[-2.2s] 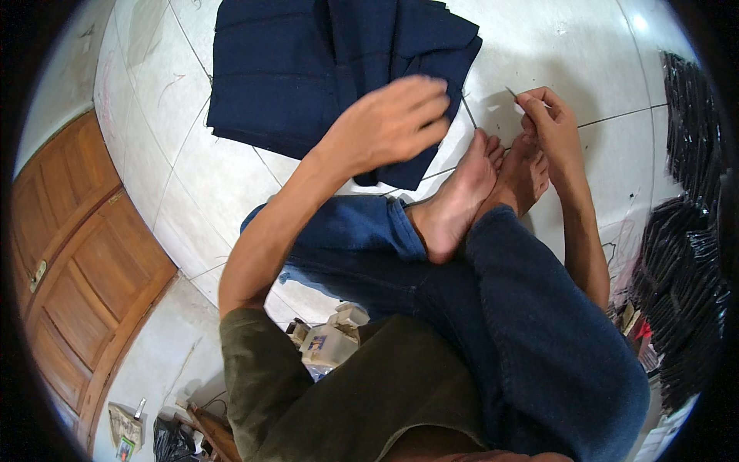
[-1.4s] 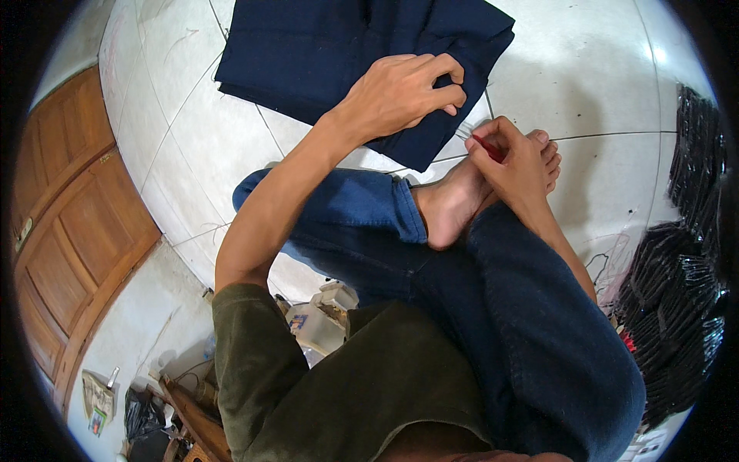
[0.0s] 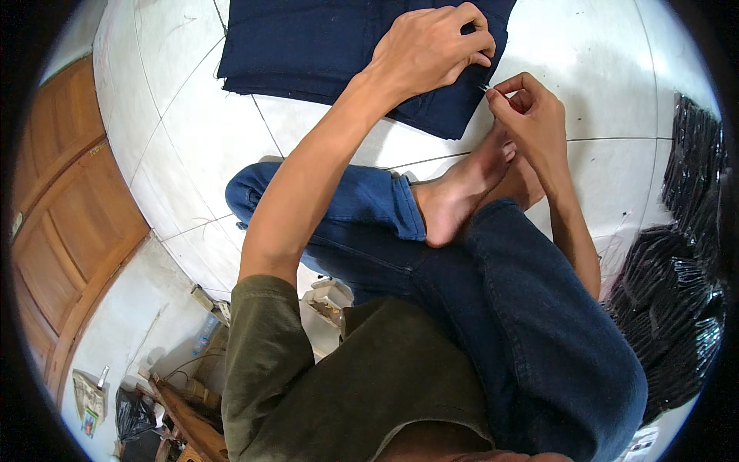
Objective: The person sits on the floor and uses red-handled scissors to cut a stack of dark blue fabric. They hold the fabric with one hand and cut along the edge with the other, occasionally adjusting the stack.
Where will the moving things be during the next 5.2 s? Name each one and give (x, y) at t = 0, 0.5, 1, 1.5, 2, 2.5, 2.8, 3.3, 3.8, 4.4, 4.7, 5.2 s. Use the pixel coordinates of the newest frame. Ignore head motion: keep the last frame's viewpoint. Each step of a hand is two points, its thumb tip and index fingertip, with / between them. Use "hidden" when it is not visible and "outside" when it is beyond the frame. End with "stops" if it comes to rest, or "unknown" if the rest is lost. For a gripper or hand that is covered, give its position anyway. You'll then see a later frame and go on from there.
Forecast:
red-handled thread scissors: (499, 95) (498, 93) (500, 92) (517, 126) (493, 133) (483, 125) (482, 123) (512, 125) (503, 100) (489, 92) (487, 93) (493, 90)
left hand: (488, 60)/(483, 47) (487, 62)/(484, 48) (484, 65)/(484, 53) (457, 112)/(452, 90) (459, 106)/(444, 73) (460, 93)/(448, 72) (461, 92)/(447, 72) (447, 103)/(445, 98) (435, 126)/(434, 117) (434, 131)/(430, 123) (434, 131)/(430, 124) (440, 128)/(438, 119)
right hand: (488, 94)/(498, 94) (487, 89)/(498, 93) (494, 91)/(503, 93) (512, 126)/(515, 122) (479, 136)/(492, 124) (470, 129)/(482, 120) (466, 127)/(481, 120) (496, 124)/(507, 116) (502, 97)/(502, 105) (487, 91)/(497, 98) (487, 91)/(496, 96) (493, 88)/(500, 96)

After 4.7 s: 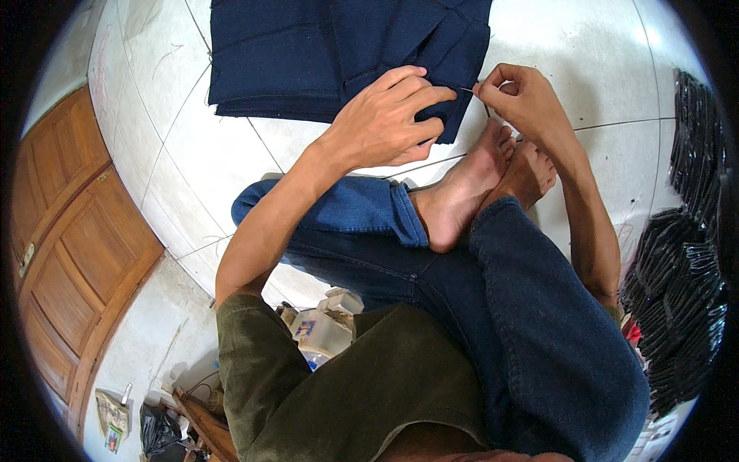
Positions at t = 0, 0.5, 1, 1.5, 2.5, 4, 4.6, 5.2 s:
red-handled thread scissors: (478, 91) (484, 87) (526, 37) (500, 27) (542, 9) outside stops
left hand: (427, 137)/(421, 131) (432, 134)/(428, 125) (475, 49)/(456, 25) (466, 50)/(461, 37) outside outside outside outside
right hand: (476, 90)/(488, 93) (483, 86)/(492, 92) (526, 36)/(527, 49) (500, 20)/(515, 40) (540, 1)/(541, 19) outside outside outside

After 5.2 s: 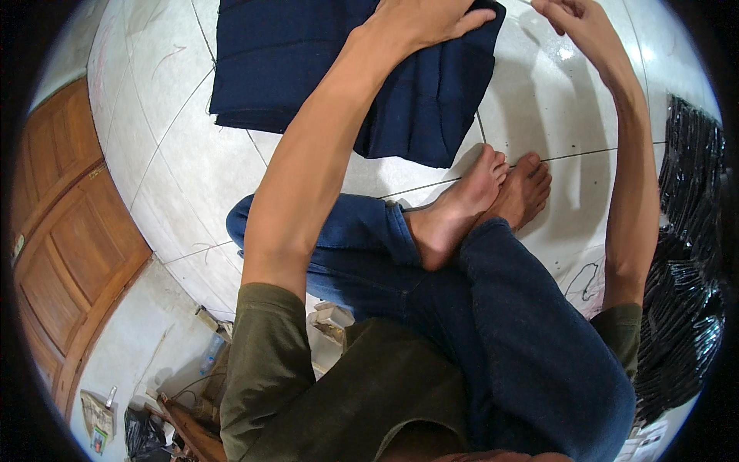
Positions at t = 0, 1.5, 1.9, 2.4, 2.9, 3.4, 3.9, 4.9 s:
red-handled thread scissors: (535, 5) (495, 54) (524, 67) (513, 125) (491, 130) (487, 126) (518, 127) (489, 140)
right hand: (537, 7)/(541, 14) (499, 56)/(501, 59) (526, 67)/(523, 70) (504, 126)/(502, 123) (476, 129)/(484, 123) (475, 125)/(482, 124) (504, 125)/(505, 124) (477, 148)/(479, 133)

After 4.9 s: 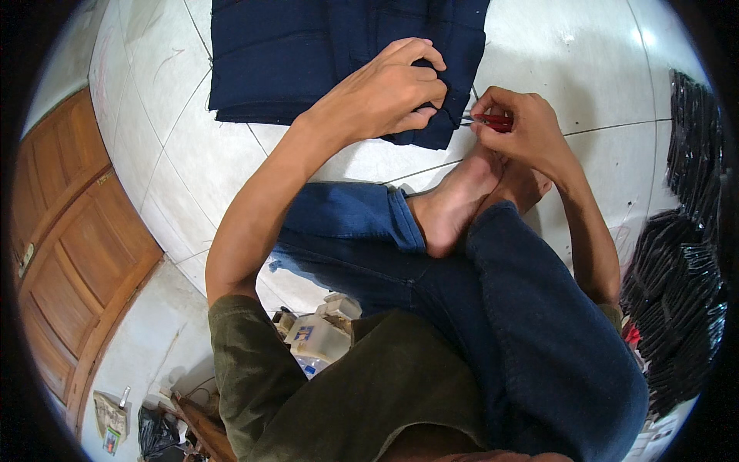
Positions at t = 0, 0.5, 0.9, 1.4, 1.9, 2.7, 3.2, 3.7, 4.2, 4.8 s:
red-handled thread scissors: (490, 120) (478, 122) (477, 122) (518, 113) (489, 100) (501, 81) (514, 46) (493, 32) (500, 22) (538, 28)
left hand: (428, 112)/(432, 103) (428, 113)/(433, 102) (429, 112)/(435, 103) (434, 146)/(438, 127) (430, 140)/(436, 133) (453, 139)/(444, 117) (472, 74)/(460, 58) (468, 69)/(461, 60) (461, 56)/(463, 38) (459, 7)/outside
right hand: (478, 128)/(479, 113) (467, 130)/(473, 118) (465, 130)/(471, 120) (511, 115)/(515, 111) (491, 97)/(493, 105) (501, 82)/(501, 89) (522, 43)/(516, 54) (498, 27)/(506, 44) (506, 19)/(508, 33) (537, 18)/(532, 31)

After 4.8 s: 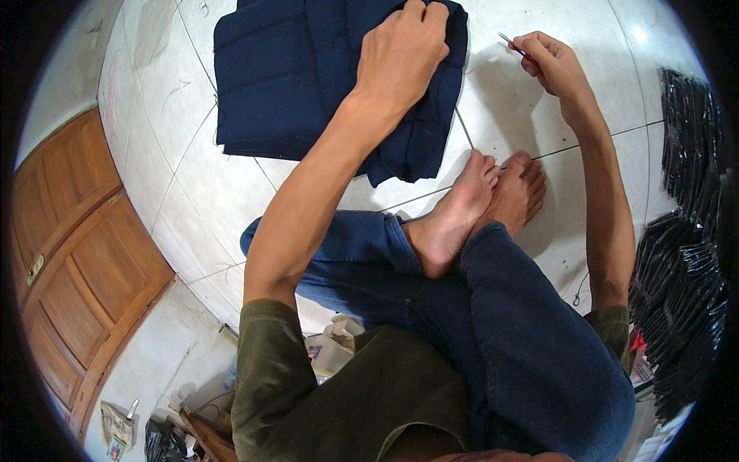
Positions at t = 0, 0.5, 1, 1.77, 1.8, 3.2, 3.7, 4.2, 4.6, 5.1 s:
red-handled thread scissors: (518, 50) (484, 67) (465, 54) (467, 51) (467, 51) (465, 53) (465, 51) (492, 68) (479, 68) (479, 72)
left hand: (439, 40)/(435, 27) (406, 54)/(409, 45) (408, 53)/(411, 46) (407, 52)/(413, 46) (407, 52)/(414, 46) (408, 55)/(415, 49) (402, 53)/(412, 40) (444, 38)/(444, 22) (448, 39)/(443, 23) (450, 34)/(442, 21)
right hand: (517, 40)/(514, 53) (483, 51)/(473, 64) (460, 41)/(454, 56) (461, 39)/(453, 54) (461, 40)/(453, 55) (462, 43)/(453, 56) (465, 42)/(456, 56) (495, 65)/(494, 76) (480, 69)/(487, 76) (479, 74)/(485, 75)

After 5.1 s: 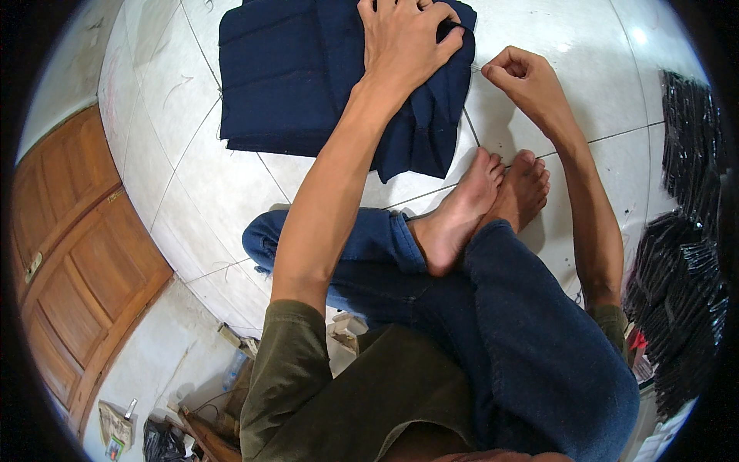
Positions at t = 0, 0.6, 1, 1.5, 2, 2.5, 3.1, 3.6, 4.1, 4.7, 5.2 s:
red-handled thread scissors: (484, 70) (481, 70) (518, 82) (506, 100) (495, 131) (497, 126) (487, 133) (489, 130) (486, 132) (479, 134) (479, 135)
left hand: (457, 32)/(448, 19) (457, 32)/(449, 19) (449, 73)/(467, 59) (456, 108)/(461, 98) (468, 104)/(451, 84) (452, 97)/(442, 91) (459, 96)/(447, 88) (458, 107)/(456, 95) (462, 101)/(458, 91) (463, 101)/(457, 93) (455, 104)/(454, 96)
right hand: (484, 72)/(489, 73) (482, 72)/(489, 72) (519, 83)/(520, 90) (503, 102)/(503, 108) (489, 134)/(492, 133) (494, 127)/(495, 129) (475, 134)/(481, 128) (481, 132)/(487, 130) (475, 132)/(482, 128) (460, 134)/(472, 130) (469, 137)/(477, 134)

